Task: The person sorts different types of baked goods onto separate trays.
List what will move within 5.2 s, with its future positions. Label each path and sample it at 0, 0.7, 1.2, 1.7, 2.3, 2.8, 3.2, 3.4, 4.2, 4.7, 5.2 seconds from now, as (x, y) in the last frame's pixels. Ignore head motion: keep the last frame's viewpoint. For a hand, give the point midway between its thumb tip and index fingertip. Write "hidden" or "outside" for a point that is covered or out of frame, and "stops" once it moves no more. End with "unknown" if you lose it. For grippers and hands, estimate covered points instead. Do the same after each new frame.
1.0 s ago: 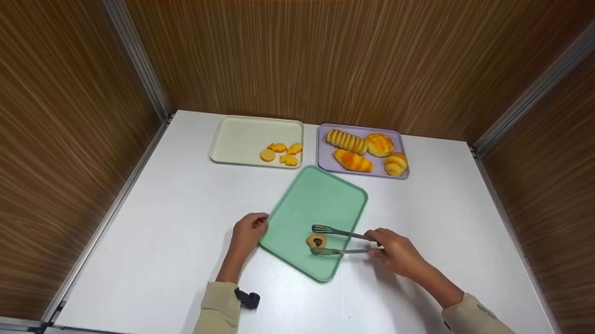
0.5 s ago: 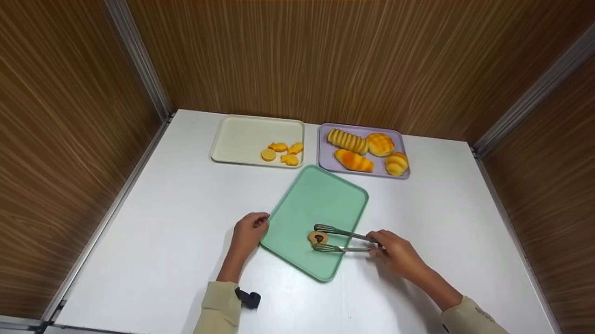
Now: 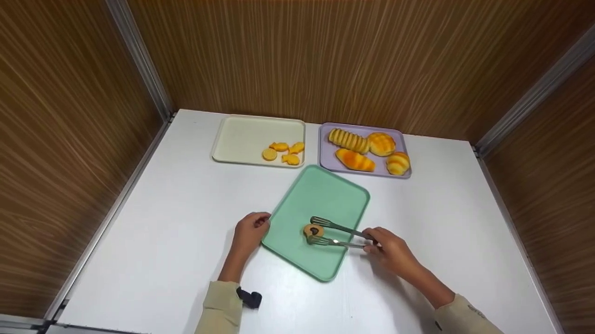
metal tongs: (346, 237) (338, 220) (321, 199) (301, 183) (282, 178) (276, 177) (277, 172) (275, 168) (264, 164) (263, 160) (274, 159)
heart-shaped cookie with dark center: (313, 231) (306, 208) (293, 186) (276, 169) (258, 167) (253, 165) (254, 160) (252, 156) (244, 151) stops
right hand: (367, 241) (358, 225) (341, 206) (320, 188) (301, 184) (295, 184) (295, 179) (293, 177) (280, 171) (278, 170) (288, 169)

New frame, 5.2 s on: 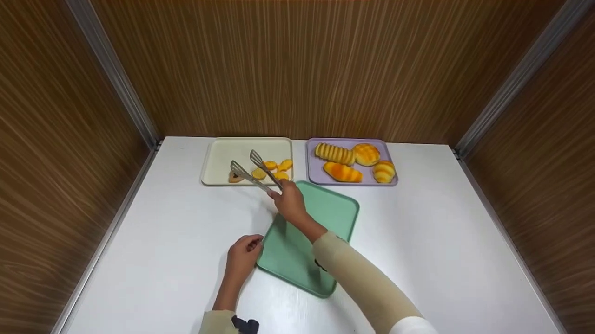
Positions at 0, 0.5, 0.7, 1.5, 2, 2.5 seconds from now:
metal tongs: (263, 178) (304, 190) (326, 195) (404, 229) (409, 237) (405, 230)
right hand: (278, 187) (319, 201) (342, 208) (414, 241) (419, 247) (415, 242)

